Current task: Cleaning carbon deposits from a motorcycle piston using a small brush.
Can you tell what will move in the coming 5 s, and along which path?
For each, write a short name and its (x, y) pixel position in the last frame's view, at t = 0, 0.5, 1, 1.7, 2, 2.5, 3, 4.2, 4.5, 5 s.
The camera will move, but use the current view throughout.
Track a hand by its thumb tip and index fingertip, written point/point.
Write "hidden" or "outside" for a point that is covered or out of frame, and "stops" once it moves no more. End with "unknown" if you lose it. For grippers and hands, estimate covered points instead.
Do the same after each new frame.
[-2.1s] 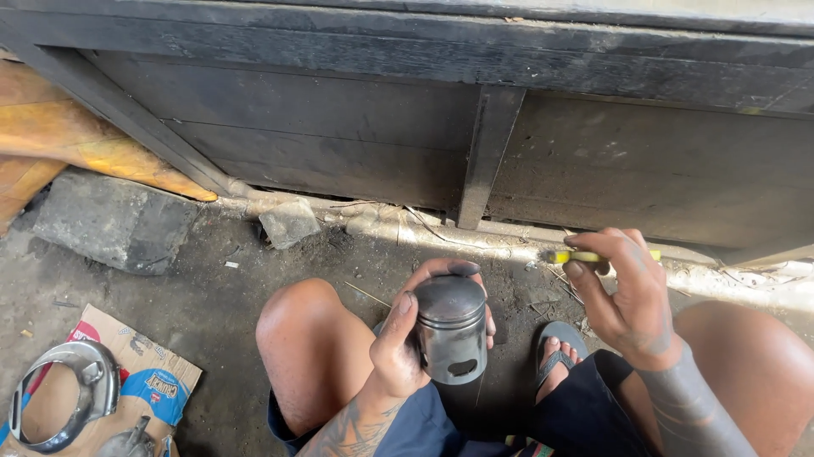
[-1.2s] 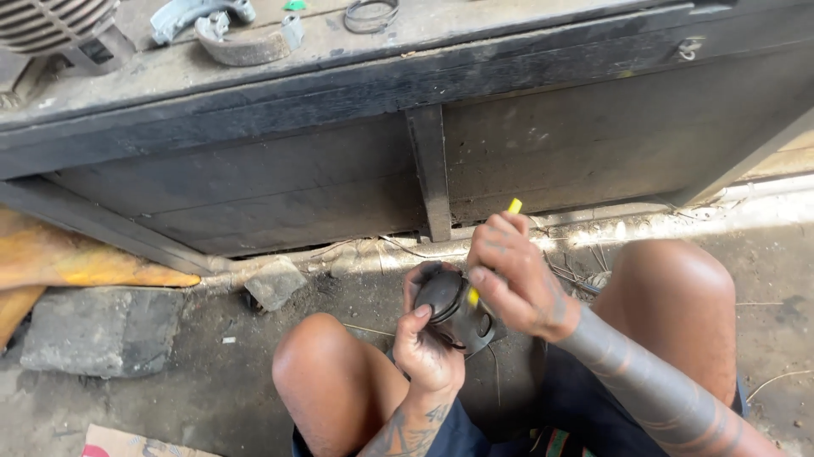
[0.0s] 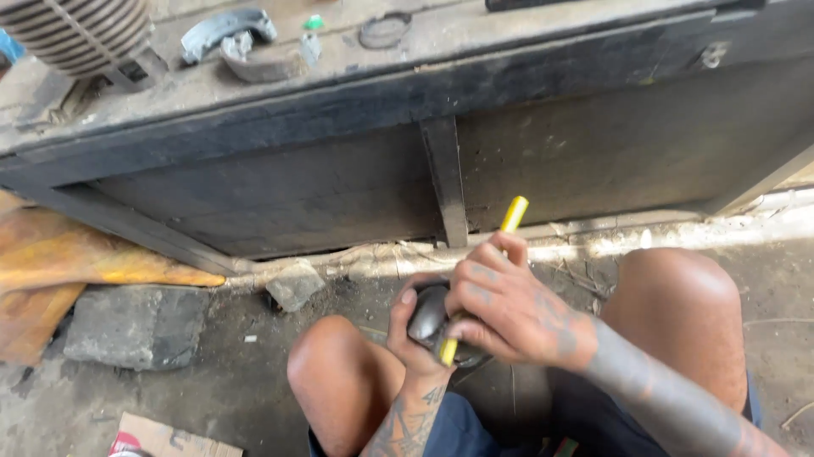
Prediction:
metal motorcycle piston: (439, 324) (435, 322) (440, 330) (440, 324) (447, 326) (446, 321) (452, 325) stops
small yellow-handled brush: (483, 282) (496, 275) (497, 268) (501, 260) (503, 251) (504, 257) (496, 275) (509, 260) (508, 265) (503, 268)
left hand: (405, 299)/(437, 289) (400, 307)/(426, 282) (406, 303)/(436, 286) (404, 300)/(419, 288) (405, 299)/(425, 291) (413, 288)/(431, 285) (428, 283)/(442, 284) (429, 287)/(445, 285) stops
right hand: (452, 324)/(465, 302) (457, 310)/(466, 295) (454, 323)/(469, 310) (448, 318)/(470, 309) (449, 301)/(469, 294) (448, 303)/(473, 294) (449, 307)/(477, 305) (459, 309)/(481, 304) (454, 305)/(478, 302) (451, 311)/(477, 305)

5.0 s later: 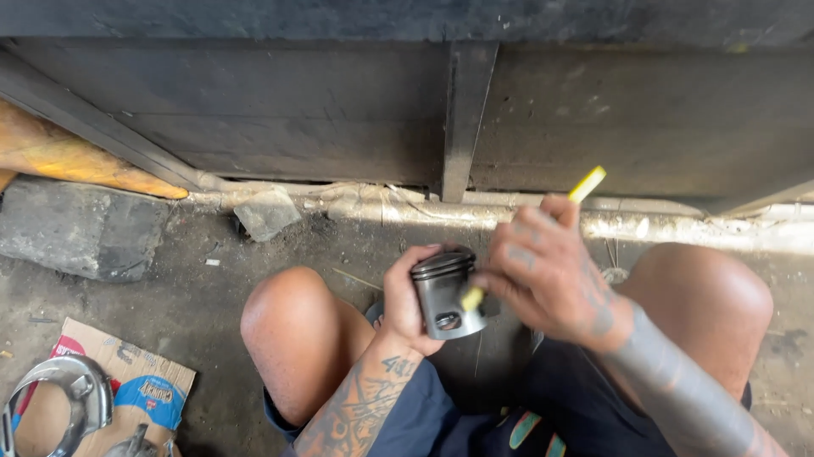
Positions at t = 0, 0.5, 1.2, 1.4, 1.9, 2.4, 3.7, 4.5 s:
metal motorcycle piston: (448, 294) (452, 290) (453, 297) (446, 296) (441, 293) (439, 289) (439, 295) (464, 355)
small yellow-handled brush: (533, 239) (535, 229) (534, 229) (528, 252) (526, 263) (530, 263) (530, 261) (621, 188)
left hand: (434, 245)/(449, 246) (435, 242)/(455, 242) (429, 243)/(445, 248) (430, 241)/(447, 243) (428, 243)/(449, 245) (424, 238)/(446, 243) (426, 243)/(447, 247) (447, 287)/(492, 302)
right hand: (463, 278)/(491, 275) (464, 272)/(493, 270) (463, 275)/(492, 272) (466, 286)/(492, 284) (469, 294)/(496, 295) (470, 291)/(494, 292) (469, 295)/(497, 291) (612, 193)/(607, 199)

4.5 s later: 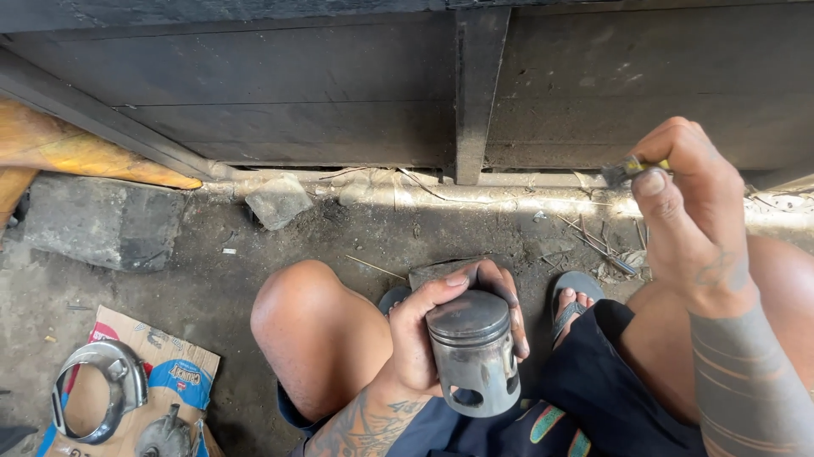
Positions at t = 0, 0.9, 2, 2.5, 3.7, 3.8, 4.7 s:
metal motorcycle piston: (473, 353) (451, 304) (449, 282) (451, 281) (452, 292) (448, 288) (457, 305)
small yellow-handled brush: (646, 168) (546, 239) (528, 260) (530, 256) (545, 243) (528, 262) (551, 246)
left hand: (454, 281)/(502, 296) (411, 263)/(446, 250) (422, 257)/(441, 244) (425, 255)/(445, 244) (421, 257)/(443, 248) (419, 257)/(444, 247) (426, 253)/(466, 248)
right hand: (636, 174)/(630, 181) (512, 286)/(507, 270) (464, 319)/(486, 295) (463, 323)/(484, 294) (476, 310)/(500, 281) (468, 328)/(492, 296) (477, 330)/(502, 303)

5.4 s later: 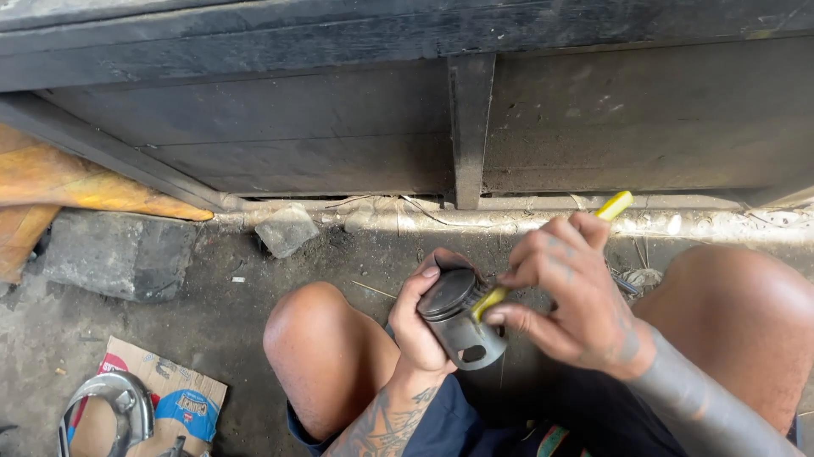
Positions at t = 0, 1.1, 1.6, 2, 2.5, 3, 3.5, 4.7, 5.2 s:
metal motorcycle piston: (460, 319) (457, 323) (458, 319) (457, 311) (460, 310) (457, 319) (457, 324) (451, 296) (465, 249)
small yellow-handled brush: (549, 256) (551, 273) (543, 280) (542, 284) (564, 250) (551, 261) (543, 282) (733, 173) outside
left hand: (429, 277)/(461, 269) (425, 287)/(453, 276) (430, 284)/(459, 274) (433, 280)/(455, 269) (433, 281)/(449, 267) (428, 279)/(453, 271) (432, 275)/(474, 275) (425, 234)/(467, 250) (432, 204)/(451, 196)
right hand: (476, 343)/(500, 315) (483, 344)/(507, 313) (476, 353)/(500, 321) (477, 340)/(500, 314) (476, 331)/(502, 307) (486, 329)/(510, 303) (484, 351)/(507, 321) (719, 184)/(735, 169) outside

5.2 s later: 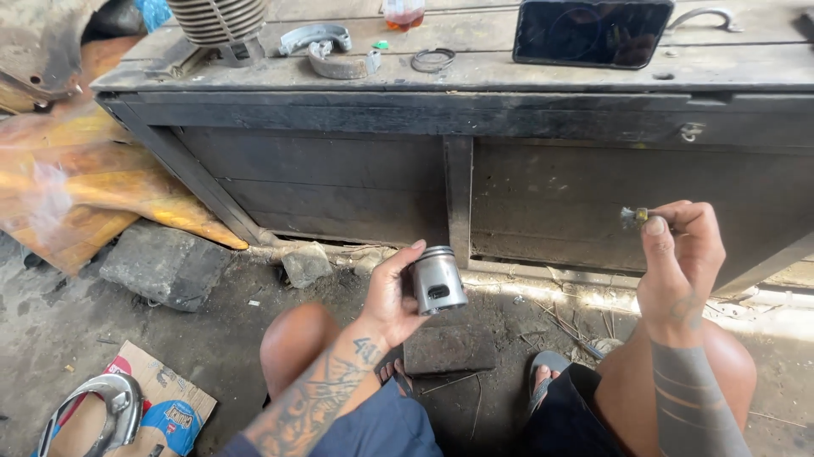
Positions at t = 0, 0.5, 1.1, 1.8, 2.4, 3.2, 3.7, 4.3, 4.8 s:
metal motorcycle piston: (438, 281) (471, 292) (450, 255) (458, 237) (443, 249) (437, 261) (442, 264) (447, 268) (450, 277)
small yellow-handled brush: (653, 217) (622, 237) (542, 180) (517, 176) (509, 198) (525, 221) (532, 222) stops
left hand: (418, 246)/(432, 249) (456, 238)/(495, 262) (430, 253)/(453, 225) (443, 235)/(453, 211) (428, 221)/(451, 224) (422, 227)/(443, 239) (429, 230)/(446, 245) (433, 234)/(448, 248) (444, 240)/(459, 258)
right hand: (650, 224)/(656, 225) (596, 254)/(592, 249) (541, 188)/(534, 181) (522, 174)/(521, 185) (484, 226)/(479, 214) (495, 251)/(468, 234) (499, 250)/(472, 237) (502, 250)/(477, 239) (499, 254)/(481, 244)

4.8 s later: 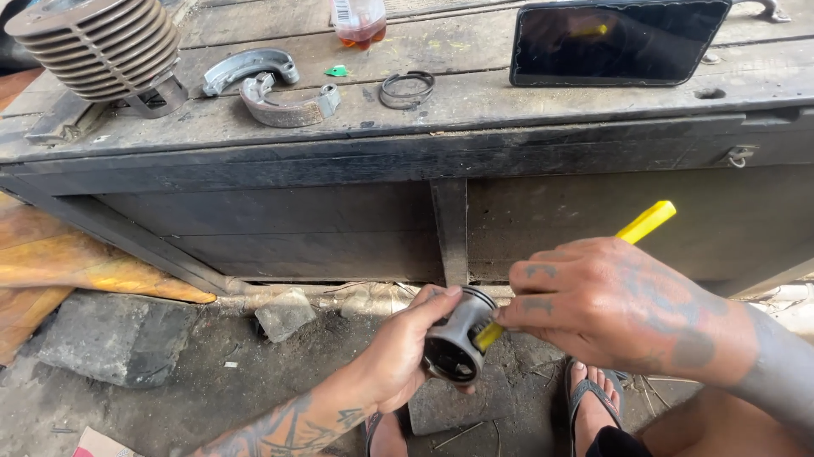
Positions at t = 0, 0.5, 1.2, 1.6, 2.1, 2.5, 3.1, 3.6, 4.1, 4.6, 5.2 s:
metal motorcycle piston: (459, 334) (431, 296) (438, 310) (448, 327) (447, 329) (448, 328) (452, 326) (452, 328) (411, 302) (392, 291) (389, 290)
small yellow-handled brush: (572, 274) (597, 249) (583, 233) (591, 241) (561, 280) (568, 279) (581, 280) (577, 278) (574, 296) (543, 301) (541, 286)
left hand: (448, 287)/(468, 303) (402, 273)/(421, 259) (420, 279)/(437, 279) (434, 287)/(447, 292) (432, 288)/(446, 293) (433, 288)/(442, 296) (439, 288)/(452, 295) (438, 290)/(450, 298) (401, 307)/(413, 231) (408, 330)/(372, 252) (407, 321)/(368, 249)
right hand: (528, 328)/(503, 315) (538, 287)/(529, 269) (522, 284)/(495, 278) (529, 298)/(494, 295) (523, 311)/(490, 303) (523, 325)/(489, 311) (539, 332)/(496, 314) (538, 334)/(502, 321) (520, 327)/(505, 305) (490, 319)/(481, 308) (483, 308)/(481, 302)

